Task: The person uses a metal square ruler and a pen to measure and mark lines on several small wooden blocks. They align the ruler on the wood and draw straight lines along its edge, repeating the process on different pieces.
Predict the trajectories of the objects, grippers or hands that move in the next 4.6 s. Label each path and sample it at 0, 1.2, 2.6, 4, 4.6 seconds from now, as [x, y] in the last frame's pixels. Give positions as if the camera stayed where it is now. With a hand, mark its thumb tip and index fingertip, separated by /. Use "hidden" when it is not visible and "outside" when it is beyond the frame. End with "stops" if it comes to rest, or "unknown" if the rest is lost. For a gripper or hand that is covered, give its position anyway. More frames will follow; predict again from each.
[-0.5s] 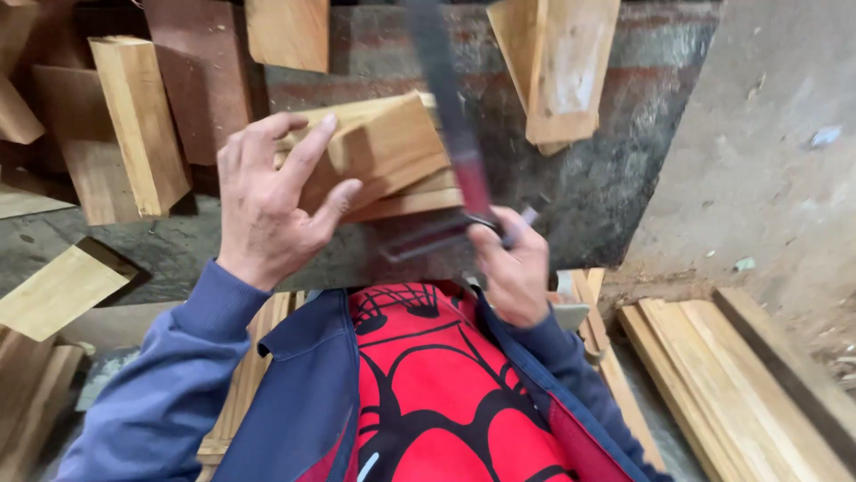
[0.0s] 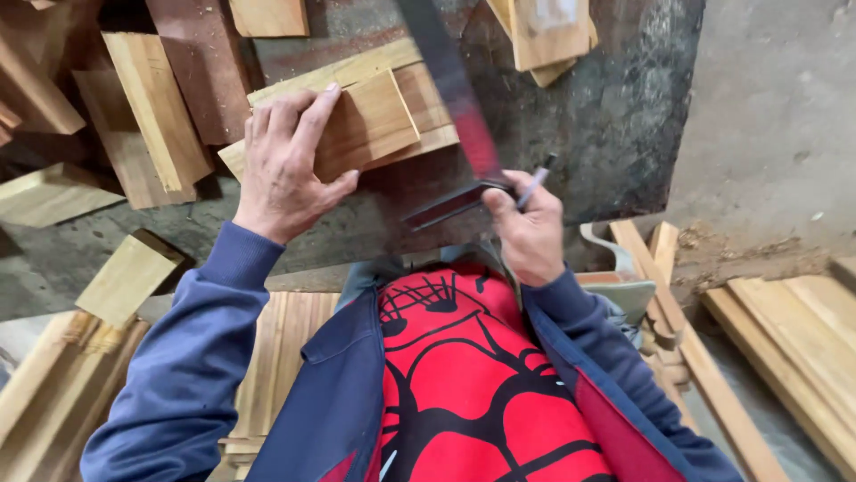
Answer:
light brown wooden block with angled end: [328, 131] [326, 163] [289, 158] [310, 157] [327, 166]
metal try square with black handle: [473, 141] [387, 163] [366, 130] [381, 148] [716, 275]
ballpoint pen with black tips: [534, 183] [439, 181] [435, 149] [444, 205] [704, 347]
left hand: [351, 175]/[332, 88] [384, 194]/[380, 145] [373, 192]/[370, 145] [378, 185]/[377, 146] [359, 206]/[315, 117]
right hand: [489, 193]/[491, 182] [397, 186]/[394, 179] [396, 132]/[413, 113] [430, 185]/[419, 192] [693, 289]/[702, 282]

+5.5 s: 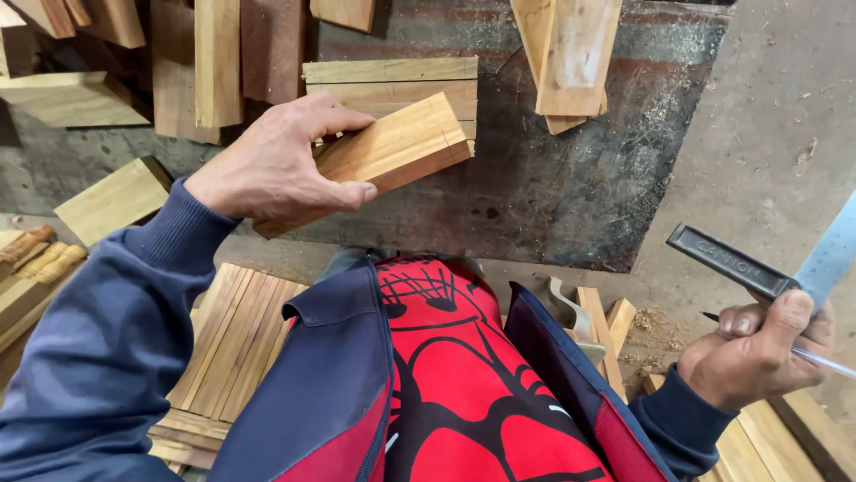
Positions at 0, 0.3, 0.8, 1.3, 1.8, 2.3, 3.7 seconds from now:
light brown wooden block with angled end: [369, 161] [371, 115] [373, 113] [341, 100] [368, 66] [382, 67] [391, 72]
metal try square with black handle: [816, 274] [825, 251] [767, 222] [464, 144] [414, 59] [421, 46] [431, 55]
ballpoint pen with black tips: [797, 352] [810, 331] [812, 342] [619, 232] [485, 157] [480, 110] [485, 114]
left hand: [368, 194]/[377, 127] [374, 156]/[359, 93] [343, 108]/[375, 135] [418, 157]/[428, 143] [375, 39]/[378, 33] [378, 33]/[383, 24] [383, 40]/[387, 33]
right hand: [799, 299]/[780, 315] [805, 273]/[785, 298] [773, 273]/[772, 254] [482, 176]/[488, 177] [463, 143]/[461, 149] [459, 94]/[465, 79] [463, 100]/[467, 86]

